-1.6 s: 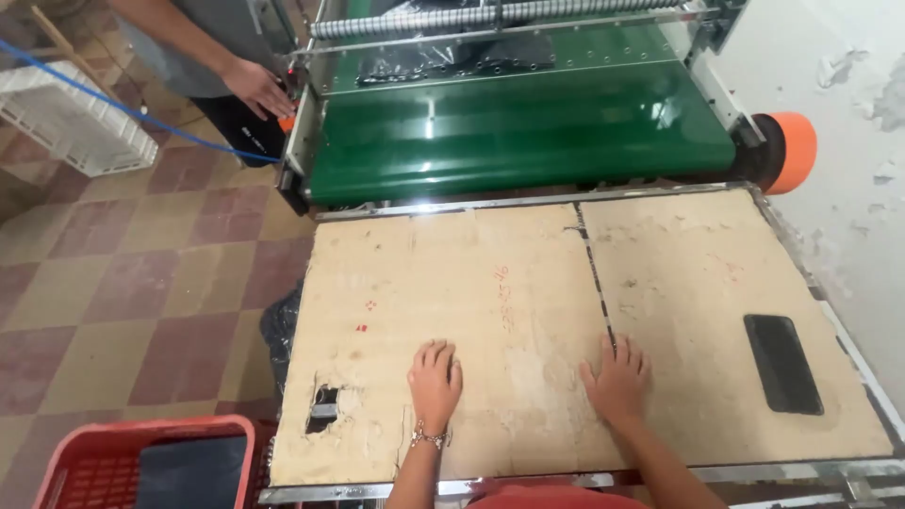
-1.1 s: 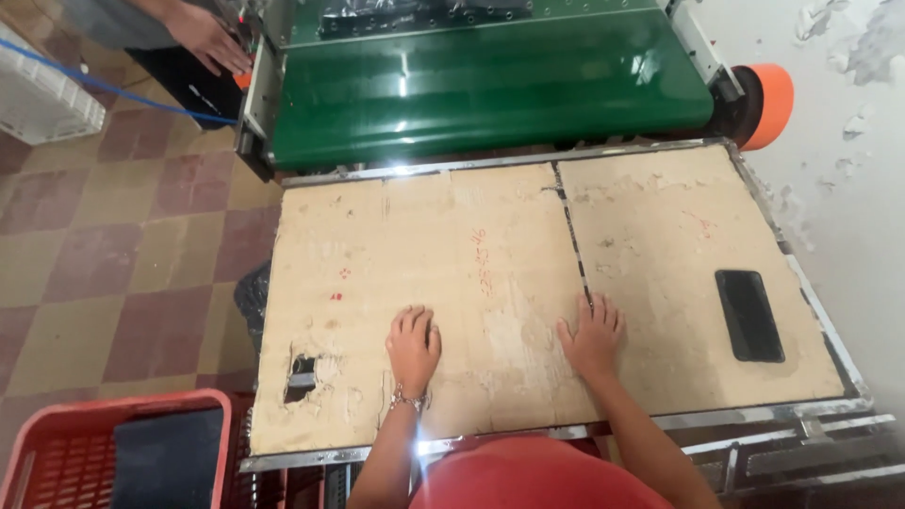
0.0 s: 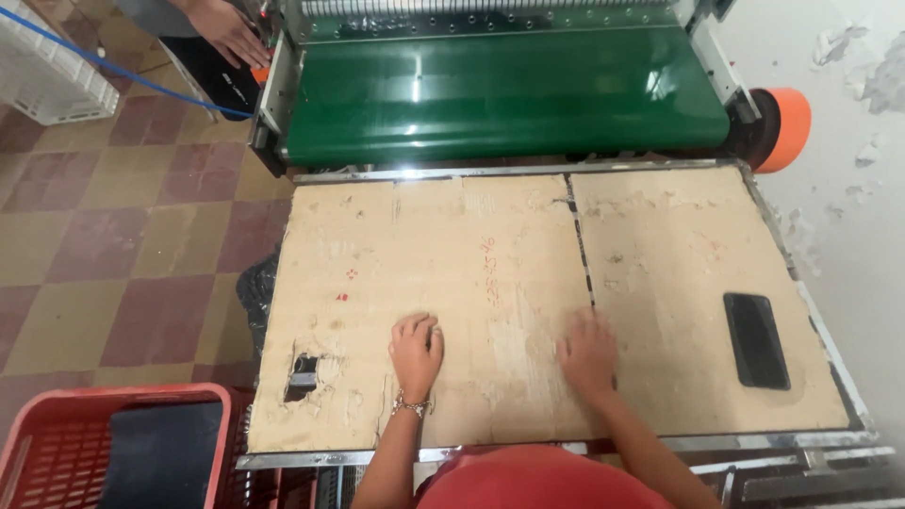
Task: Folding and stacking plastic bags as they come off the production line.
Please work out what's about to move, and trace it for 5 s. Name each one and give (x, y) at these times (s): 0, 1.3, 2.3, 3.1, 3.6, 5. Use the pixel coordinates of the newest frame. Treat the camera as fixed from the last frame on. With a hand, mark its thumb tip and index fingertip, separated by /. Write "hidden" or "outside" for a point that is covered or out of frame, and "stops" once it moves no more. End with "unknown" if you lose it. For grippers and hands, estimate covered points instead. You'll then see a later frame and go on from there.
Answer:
bunch of black plastic bags: (445, 21) (473, 109) (514, 350) (491, 241) (482, 273) (497, 213)
left hand: (437, 333)/(437, 323) (415, 194)/(429, 195) (284, 396)/(285, 407) (327, 370)/(319, 377) (339, 404)/(321, 402) (476, 277)/(471, 275)
right hand: (563, 338)/(573, 317) (564, 309)/(565, 294) (739, 426)/(715, 420) (652, 350)/(662, 346) (643, 385)/(659, 373) (511, 236)/(519, 226)

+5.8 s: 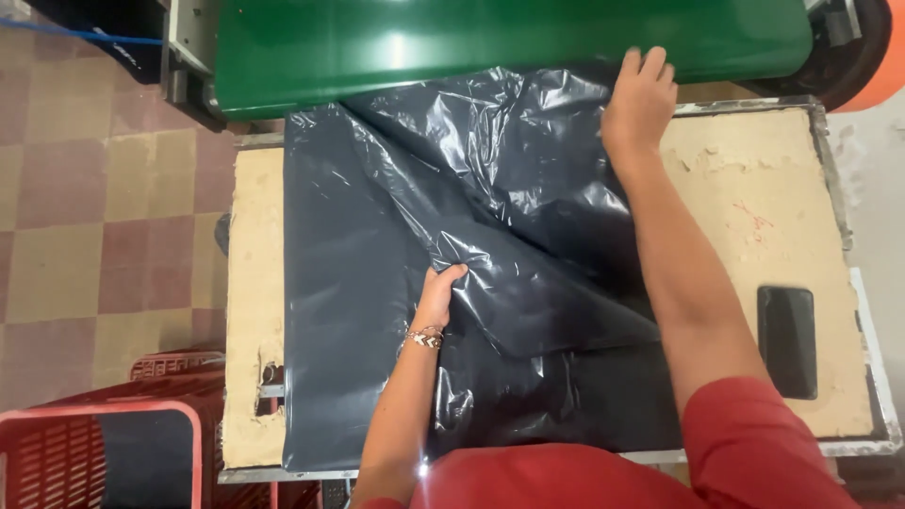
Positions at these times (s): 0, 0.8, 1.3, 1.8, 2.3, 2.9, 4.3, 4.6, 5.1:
bunch of black plastic bags: (474, 269) (475, 271) (473, 264) (469, 271) (469, 315) (474, 328) (476, 276) (478, 267) (475, 257)
left hand: (465, 268)/(461, 260) (492, 155)/(509, 137) (512, 349)/(506, 306) (449, 366)/(438, 326) (297, 443)/(287, 450) (323, 440)/(306, 448) (457, 253)/(448, 213) (401, 212)/(369, 184) (390, 156)/(428, 167)
right hand: (606, 106)/(623, 70) (656, 212)/(716, 183) (551, 207)/(559, 181) (553, 311)/(553, 274) (672, 417)/(689, 419) (673, 446)/(679, 436) (484, 263)/(481, 223) (589, 137)/(623, 105) (614, 114)/(629, 94)

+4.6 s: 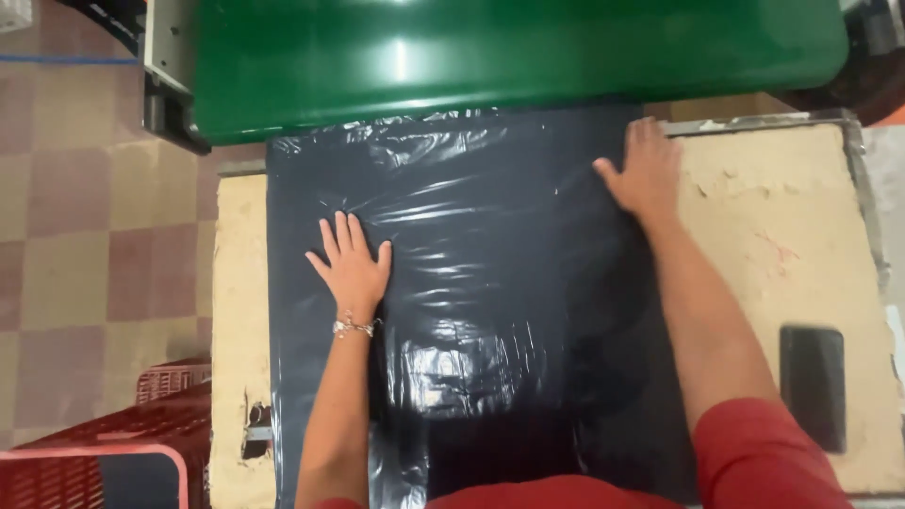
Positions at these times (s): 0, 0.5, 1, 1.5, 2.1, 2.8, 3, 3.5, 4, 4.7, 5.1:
bunch of black plastic bags: (474, 304) (469, 295) (458, 353) (467, 357) (471, 359) (486, 354) (481, 391) (487, 367) (489, 360) (489, 352) (494, 352)
left hand: (390, 247)/(355, 217) (375, 190)/(419, 196) (221, 258)/(280, 254) (259, 260)/(244, 253) (323, 268)/(314, 236) (260, 276)/(257, 271) (256, 390)/(258, 378) (323, 457)/(317, 444) (422, 406)/(405, 364) (345, 350)/(297, 319) (370, 434)/(379, 414)
right hand: (595, 161)/(633, 125) (622, 138)/(640, 115) (656, 270)/(640, 275) (677, 282)/(646, 267) (592, 243)/(588, 213) (677, 217)/(680, 209) (719, 320)/(725, 312) (660, 427)/(669, 420) (514, 408)/(529, 361) (602, 307)/(639, 271) (442, 447)/(445, 389)

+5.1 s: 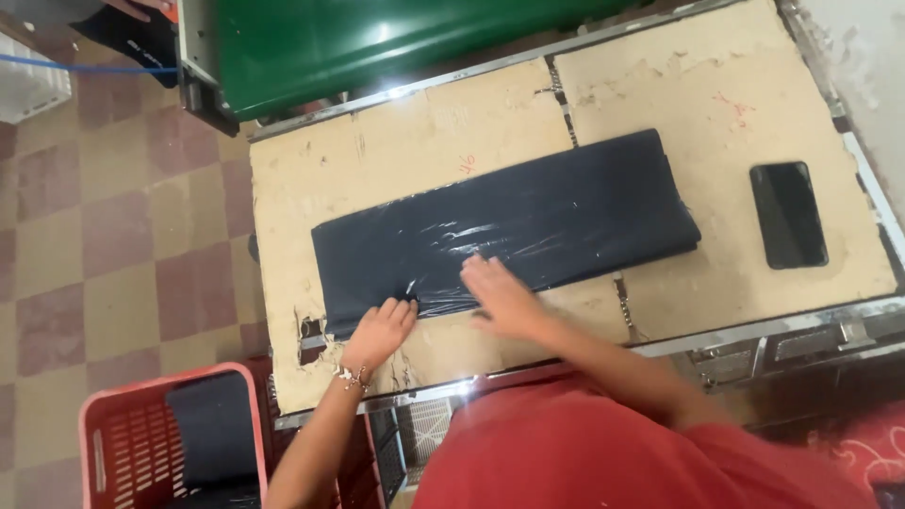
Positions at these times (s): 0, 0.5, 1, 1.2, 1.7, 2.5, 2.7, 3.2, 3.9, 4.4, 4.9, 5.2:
bunch of black plastic bags: (506, 230) (525, 262) (597, 228) (588, 232) (594, 256) (410, 357) (215, 506) (101, 496) (181, 446) (178, 457) (202, 443) (202, 443)
left hand: (410, 322)/(415, 305) (484, 372)/(473, 366) (494, 247)/(493, 256) (490, 257)/(487, 263) (531, 267)/(509, 270) (345, 463)/(325, 453) outside outside (183, 477)/(177, 478) (226, 405)/(182, 406) (123, 400)/(116, 399) (355, 201)/(352, 191)
right hand: (473, 318)/(468, 267) (483, 364)/(481, 338) (593, 299)/(578, 298) (587, 318)/(586, 322) (634, 283)/(640, 267) (503, 350)/(506, 320) (368, 424)/(373, 411) (152, 400)/(155, 391) (225, 383)/(219, 376) (222, 430)/(192, 419) (435, 296)/(438, 275) (489, 217)/(497, 201)

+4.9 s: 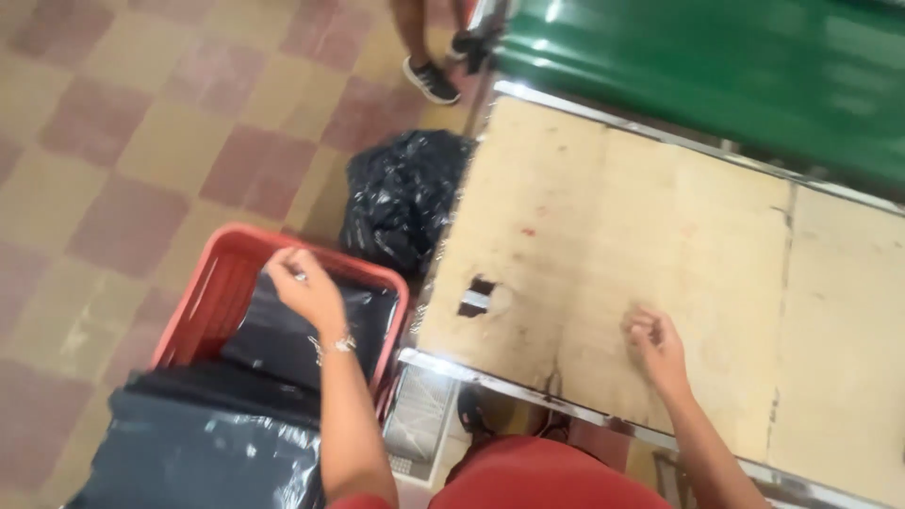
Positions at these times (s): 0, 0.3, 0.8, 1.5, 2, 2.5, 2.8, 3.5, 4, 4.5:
bunch of black plastic bags: hidden outside (790, 90) outside (787, 276) (740, 229) (743, 263) (755, 311) (753, 299) (756, 248)
left hand: (311, 253)/(304, 248) (620, 207)/(609, 196) (650, 140)/(645, 148) (597, 506)/(592, 480) (720, 114)/(703, 91) (492, 301)/(472, 306) (492, 311)/(470, 298) (491, 325)/(481, 327) (570, 358)/(576, 322) (594, 271)/(594, 236)
right hand: (634, 327)/(639, 310) (709, 287)/(711, 277) (827, 237)/(800, 241) (878, 426)/(854, 417) outside (800, 375)/(808, 382) (832, 389)/(839, 404) (840, 430)/(841, 438) (709, 410)/(734, 375) (722, 323)/(750, 294)

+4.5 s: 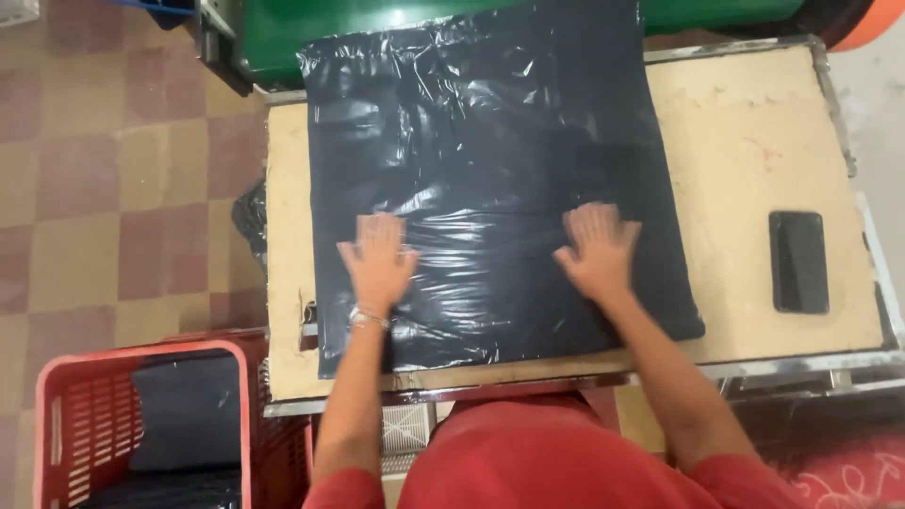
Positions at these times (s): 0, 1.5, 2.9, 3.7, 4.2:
bunch of black plastic bags: (495, 191) (501, 224) (511, 215) (498, 268) (504, 261)
left hand: (414, 253)/(400, 220) (284, 137)/(295, 140) (281, 180)/(303, 174) (500, 313)/(496, 276) (444, 266)/(427, 235)
right hand: (559, 249)/(572, 210) (648, 143)/(636, 150) (715, 141)/(708, 143) (488, 310)/(491, 272) (549, 257)/(567, 221)

